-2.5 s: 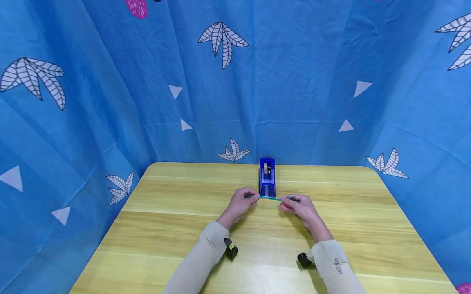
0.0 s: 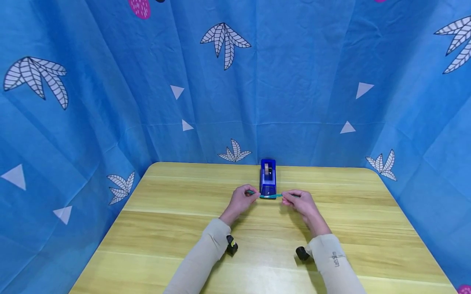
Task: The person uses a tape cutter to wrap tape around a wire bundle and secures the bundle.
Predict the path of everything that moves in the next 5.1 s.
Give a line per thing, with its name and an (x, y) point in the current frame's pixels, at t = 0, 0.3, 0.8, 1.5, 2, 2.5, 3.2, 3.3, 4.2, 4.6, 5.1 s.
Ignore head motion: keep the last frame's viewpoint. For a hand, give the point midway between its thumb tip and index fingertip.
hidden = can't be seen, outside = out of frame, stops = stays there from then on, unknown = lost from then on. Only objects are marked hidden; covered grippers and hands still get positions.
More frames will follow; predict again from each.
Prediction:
left hand: (260, 193) (260, 192) (261, 192) (260, 192) (260, 191) (261, 190) (260, 189) (261, 189) (269, 184) stops

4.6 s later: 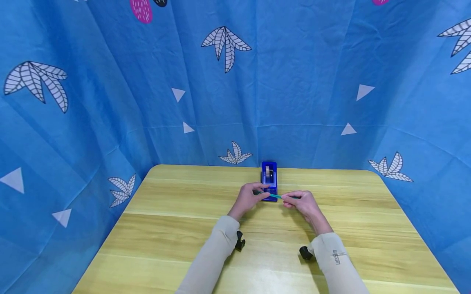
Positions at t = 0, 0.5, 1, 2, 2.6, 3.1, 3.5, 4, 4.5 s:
right hand: (284, 196) (283, 197) (278, 196) (269, 191) stops

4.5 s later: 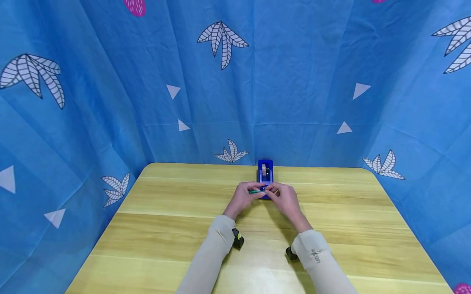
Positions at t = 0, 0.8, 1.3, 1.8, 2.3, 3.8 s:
left hand: (267, 188) (266, 188) (266, 188) (266, 188) (265, 186) (260, 195)

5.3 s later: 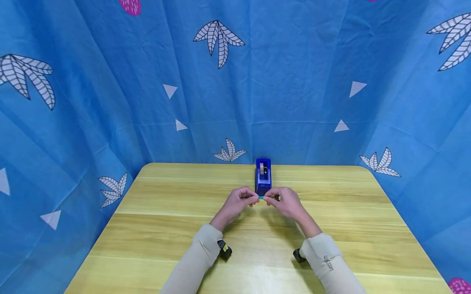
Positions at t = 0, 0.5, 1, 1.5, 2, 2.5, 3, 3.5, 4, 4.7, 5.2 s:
left hand: (259, 197) (258, 197) (259, 199) (258, 200) (257, 202) (257, 203) (257, 203) (256, 202) (253, 203) stops
right hand: (265, 199) (264, 199) (264, 200) (264, 203) (263, 203) (263, 204) (263, 204) (263, 205) (267, 205) (275, 201) (276, 201)

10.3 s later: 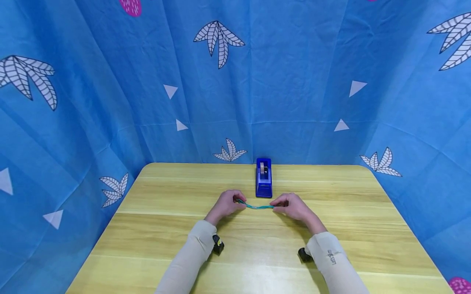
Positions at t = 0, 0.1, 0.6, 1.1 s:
left hand: (247, 203) (248, 203) (237, 195) (207, 171)
right hand: (273, 206) (273, 206) (283, 203) (311, 185)

